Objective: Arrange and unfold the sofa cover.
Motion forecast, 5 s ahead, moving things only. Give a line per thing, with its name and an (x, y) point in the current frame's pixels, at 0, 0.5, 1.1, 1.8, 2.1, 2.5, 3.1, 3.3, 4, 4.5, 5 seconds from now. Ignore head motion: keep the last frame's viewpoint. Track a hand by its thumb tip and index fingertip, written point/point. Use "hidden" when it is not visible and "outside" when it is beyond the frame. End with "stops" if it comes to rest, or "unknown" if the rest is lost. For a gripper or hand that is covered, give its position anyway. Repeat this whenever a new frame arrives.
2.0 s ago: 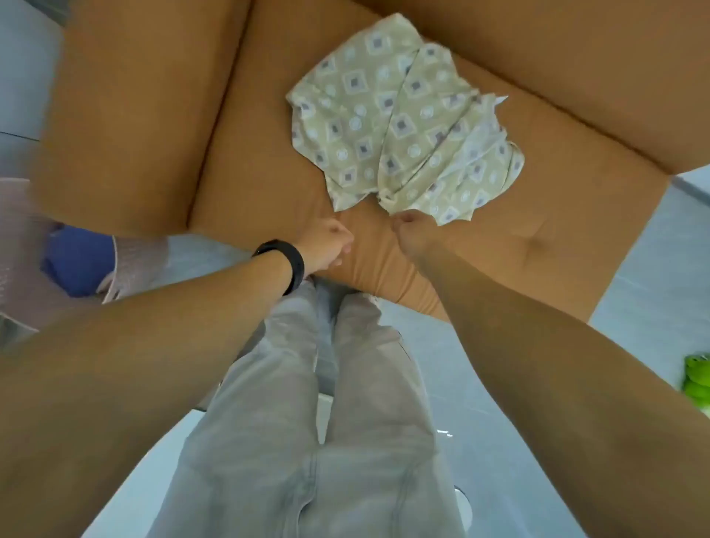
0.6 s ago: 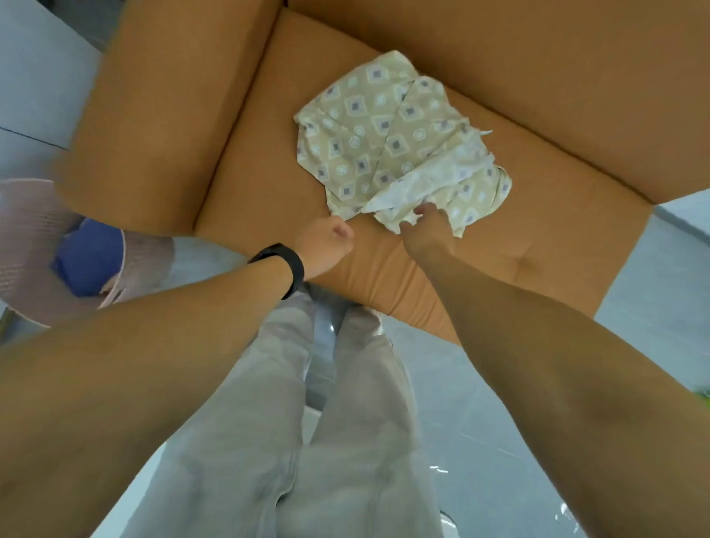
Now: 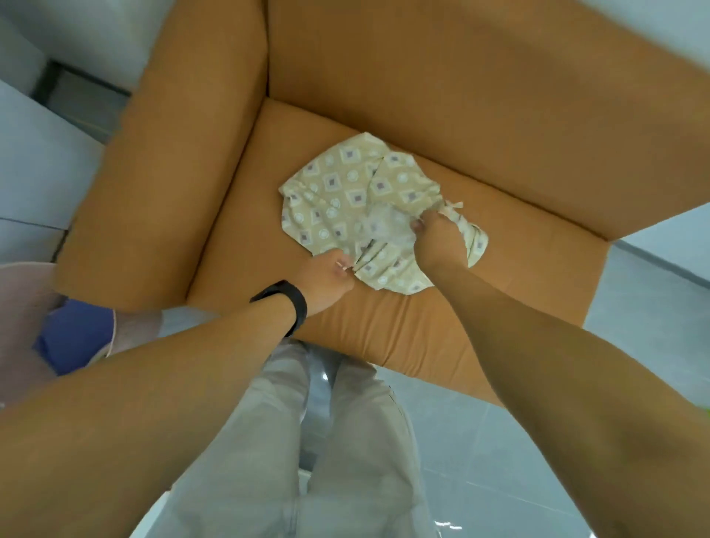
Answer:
beige patterned sofa cover: (372, 216) (426, 292) (517, 310) (482, 297) (466, 283) (696, 196) (590, 234) (561, 277) (501, 215) (522, 265) (492, 230)
left hand: (349, 277)/(352, 265) (441, 208)/(452, 131) (641, 55)/(616, 101) outside outside unknown
right hand: (421, 221)/(422, 233) (492, 182)/(509, 217) (686, 129)/(702, 144) (623, 148)/(596, 164) (685, 171)/(662, 181) unknown

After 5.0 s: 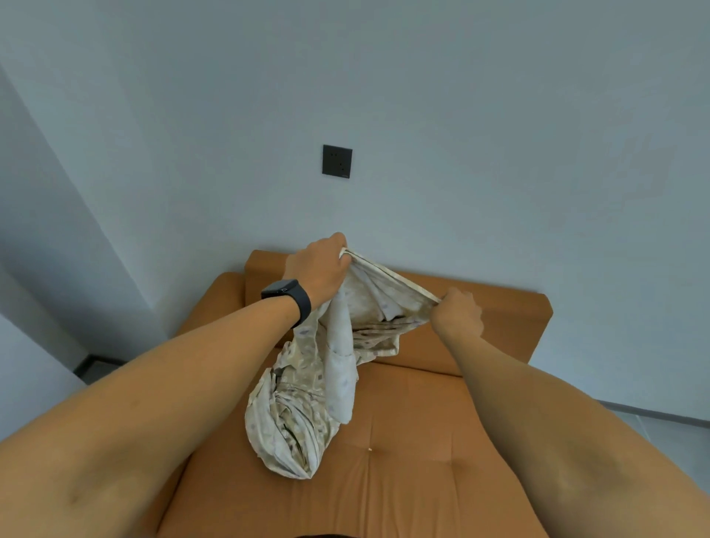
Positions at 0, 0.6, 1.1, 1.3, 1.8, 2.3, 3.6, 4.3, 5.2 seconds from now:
beige patterned sofa cover: (324, 361) (328, 358) (335, 381) (342, 373) (347, 367) (339, 374) (340, 342) (347, 382) (351, 387)
left hand: (341, 247)/(338, 254) (292, 272)/(291, 260) (366, 273)/(364, 284) (370, 253)/(369, 265) (321, 219)/(323, 231) (365, 274)/(361, 249) (349, 228)/(345, 231) (374, 285)/(379, 289) (370, 276)/(380, 284)
right hand: (444, 309)/(444, 306) (436, 262)/(420, 260) (403, 298)/(395, 302) (428, 311)/(419, 314) (445, 307)/(442, 307) (396, 248)/(379, 251) (437, 230)/(421, 228) (399, 292)/(392, 289) (405, 314)/(399, 312)

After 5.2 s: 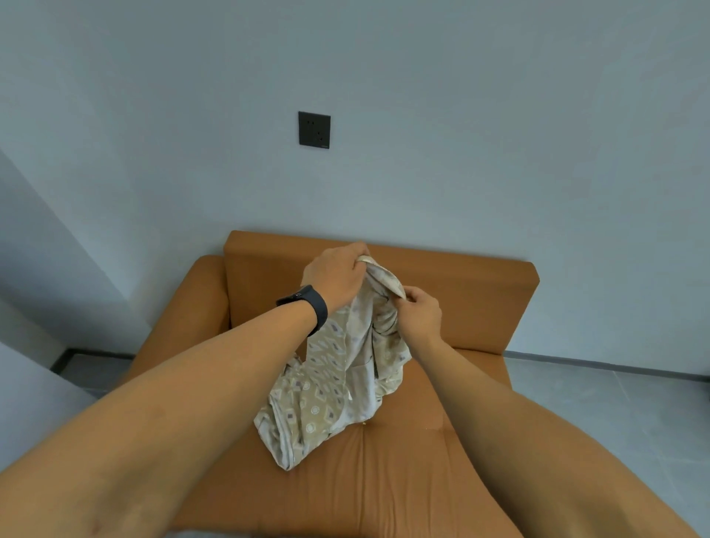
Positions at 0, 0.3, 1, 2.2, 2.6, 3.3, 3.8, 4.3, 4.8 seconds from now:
beige patterned sofa cover: (342, 372) (343, 374) (342, 284) (338, 296) (376, 289) (354, 374) (352, 388) (359, 399) (354, 389)
left hand: (356, 256)/(367, 263) (375, 284)/(382, 266) (354, 104)/(362, 110) (303, 102)/(298, 122) (319, 107)/(325, 119) (333, 280)/(355, 266) (327, 320)/(335, 282) (352, 318)/(363, 318) (339, 288)/(355, 287)
right hand: (395, 293)/(388, 291) (378, 271)/(383, 291) (388, 115)/(385, 119) (436, 145)/(438, 138) (457, 135)/(455, 145) (346, 315)/(353, 312) (389, 316)/(376, 302) (385, 310)/(386, 337) (400, 290)/(392, 279)

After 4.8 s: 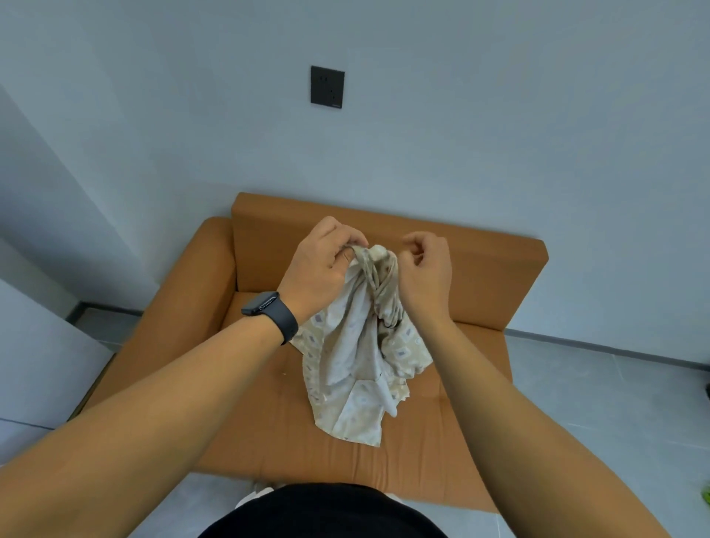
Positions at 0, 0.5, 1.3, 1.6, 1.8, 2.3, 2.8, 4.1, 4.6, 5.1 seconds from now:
beige patterned sofa cover: (355, 346) (366, 344) (345, 333) (346, 342) (343, 348) (349, 330) (357, 319) (357, 325) (364, 316) (370, 288)
left hand: (345, 248)/(361, 247) (368, 234)/(383, 229) (328, 237)/(305, 254) (351, 233)/(337, 273) (372, 250)/(366, 250) (334, 200)/(332, 231) (406, 224)/(397, 193) (379, 186)/(385, 186) (390, 195)/(399, 207) (307, 102)/(328, 124)
right hand: (407, 254)/(399, 243) (383, 263)/(396, 251) (393, 256)/(388, 263) (382, 244)/(378, 265) (372, 250)/(365, 271) (431, 230)/(418, 245) (424, 158)/(420, 182) (401, 248)/(392, 261) (422, 216)/(402, 217) (496, 195)/(484, 208)

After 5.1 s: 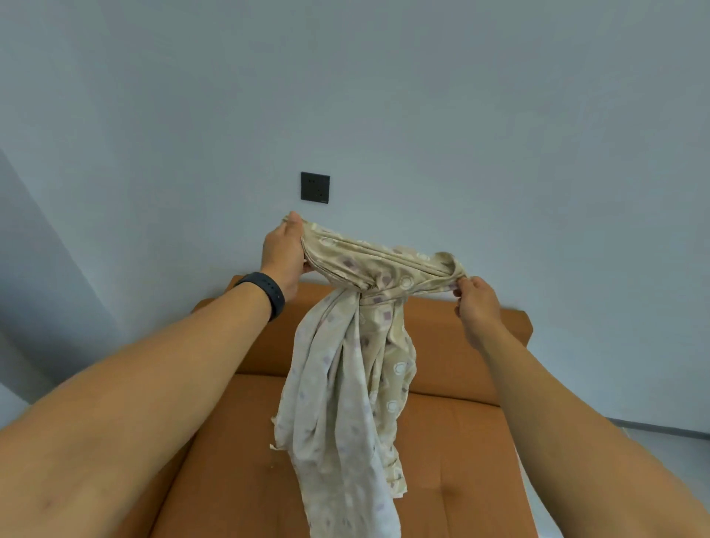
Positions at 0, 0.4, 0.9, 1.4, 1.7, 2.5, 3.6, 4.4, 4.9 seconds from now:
beige patterned sofa cover: (353, 372) (338, 390) (340, 388) (364, 389) (366, 392) (369, 413) (359, 416) (349, 415) (346, 389)
left hand: (293, 212)/(311, 227) (328, 231)/(340, 250) (356, 228)/(373, 239) (358, 339)/(356, 293) (303, 284)/(317, 276) (363, 364)/(364, 353) (387, 361)/(386, 358) (376, 286)/(373, 297) (319, 268)/(326, 270)
right hand: (463, 279)/(454, 291) (382, 312)/(391, 321) (366, 309)/(363, 306) (403, 275)/(392, 293) (415, 274)/(411, 301) (403, 283)/(393, 299) (385, 307)/(385, 312) (377, 330)/(390, 323) (457, 288)/(450, 292)

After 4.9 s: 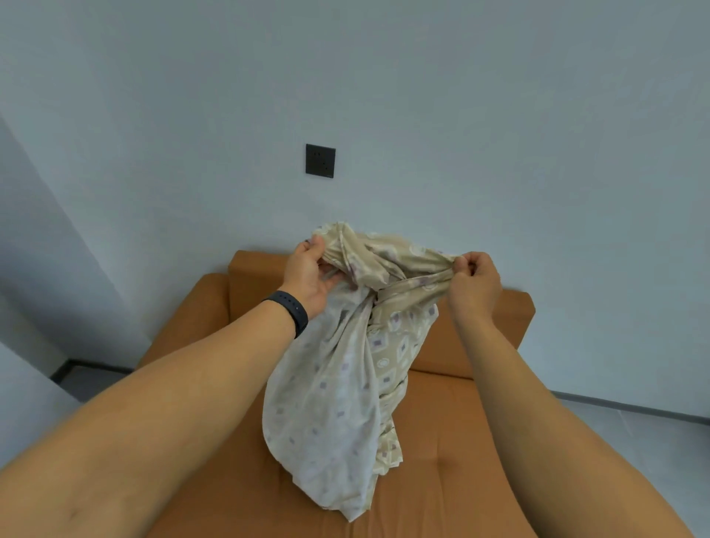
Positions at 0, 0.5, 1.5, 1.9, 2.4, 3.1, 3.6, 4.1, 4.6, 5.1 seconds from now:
beige patterned sofa cover: (349, 361) (338, 357) (331, 379) (330, 371) (336, 359) (345, 361) (355, 354) (353, 352) (341, 370) (352, 386)
left hand: (324, 240)/(331, 243) (334, 224)/(339, 226) (358, 259)/(375, 282) (325, 246)/(324, 265) (300, 231)/(310, 241) (344, 216)/(345, 206) (367, 296)/(359, 271) (304, 282)/(307, 285) (296, 307)/(290, 310) (394, 282)/(402, 276)
right hand: (464, 263)/(457, 267) (448, 287)/(457, 282) (380, 281)/(369, 276) (414, 297)/(398, 287) (440, 290)/(434, 284) (386, 273)/(388, 291) (394, 244)/(394, 264) (433, 244)/(428, 266) (427, 242)/(420, 258) (412, 251)/(401, 263)

